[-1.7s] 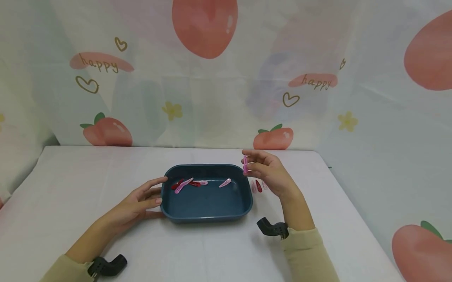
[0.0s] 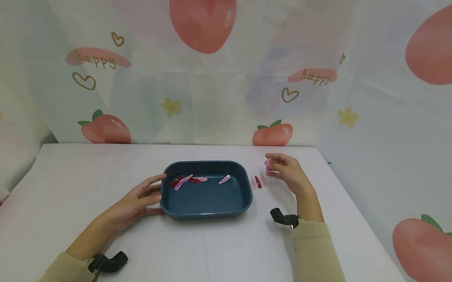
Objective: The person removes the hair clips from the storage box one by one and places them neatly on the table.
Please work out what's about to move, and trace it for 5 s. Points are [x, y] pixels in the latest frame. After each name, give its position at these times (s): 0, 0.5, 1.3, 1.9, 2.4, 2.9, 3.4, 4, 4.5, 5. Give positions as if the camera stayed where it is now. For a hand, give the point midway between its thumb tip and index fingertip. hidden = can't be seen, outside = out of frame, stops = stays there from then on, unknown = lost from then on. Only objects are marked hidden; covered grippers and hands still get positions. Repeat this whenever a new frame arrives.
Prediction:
bright pink snap hair clip: [268, 167] [269, 175] [267, 178] stops
pink snap hair clip: [179, 184] [179, 184] [179, 184] [179, 184] [179, 184] [179, 184] [179, 184] [178, 186] [184, 193] [187, 197]
right hand: [275, 160] [276, 169] [274, 172] [263, 159] [235, 159] [201, 160] [187, 176] [186, 187] [192, 184] [192, 189]

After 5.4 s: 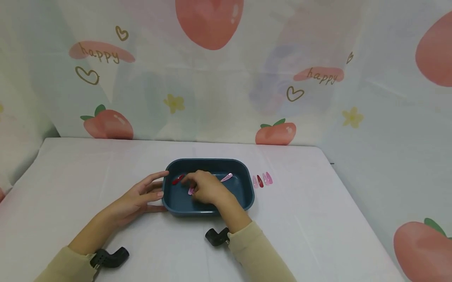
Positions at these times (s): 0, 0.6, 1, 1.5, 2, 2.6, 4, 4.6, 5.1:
pink snap hair clip: [191, 190] [191, 179] [206, 168] [243, 168] [262, 163] [273, 162] [274, 174] [275, 176] [276, 178]
right hand: [197, 190] [196, 172] [213, 164] [248, 163] [268, 156] [279, 156] [280, 169] [282, 169] [276, 158]

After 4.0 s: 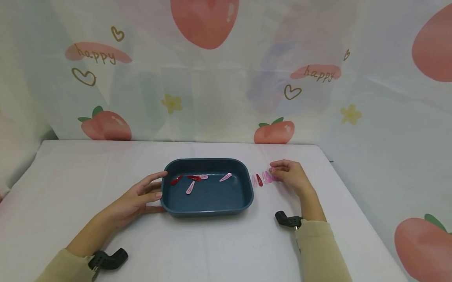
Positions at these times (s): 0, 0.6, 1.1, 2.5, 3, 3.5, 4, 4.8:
right hand: [279, 168] [281, 167] [274, 157] [206, 164] [194, 179] [192, 190] [197, 189] [197, 182]

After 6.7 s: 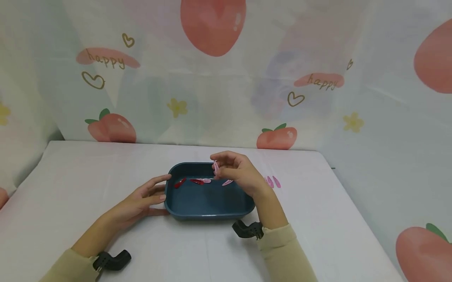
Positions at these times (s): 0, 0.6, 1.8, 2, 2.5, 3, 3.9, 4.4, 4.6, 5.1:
light pink snap hair clip: [216, 168] [240, 173] [272, 168] [275, 168] [281, 171] [283, 177] [282, 179] stops
right hand: [222, 165] [246, 170] [278, 164] [280, 164] [287, 167] [289, 173] [290, 176] [290, 175] [289, 172] [277, 162]

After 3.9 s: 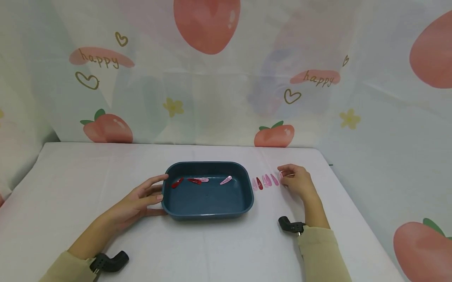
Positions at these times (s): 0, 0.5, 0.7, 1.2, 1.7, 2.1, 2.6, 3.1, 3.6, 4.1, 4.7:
light pink snap hair clip: [226, 180] [226, 180] [226, 180] [226, 180] [226, 180] [226, 180] [226, 180] hidden hidden hidden [218, 198]
right hand: [287, 174] [287, 173] [287, 170] [274, 160] [247, 157] [235, 158] [229, 166] [222, 172] [218, 182] [222, 187] [222, 177]

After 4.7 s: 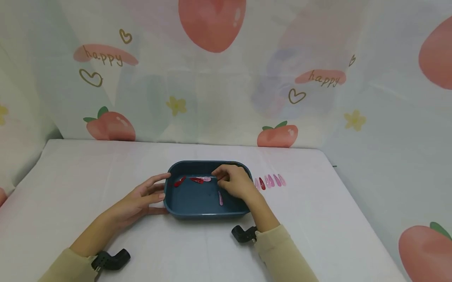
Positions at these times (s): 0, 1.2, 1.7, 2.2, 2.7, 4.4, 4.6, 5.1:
light pink snap hair clip: [220, 197] [212, 193] [223, 177] [247, 167] [260, 165] [288, 176] stops
right hand: [225, 176] [216, 191] [226, 174] [253, 162] [265, 160] [294, 170] stops

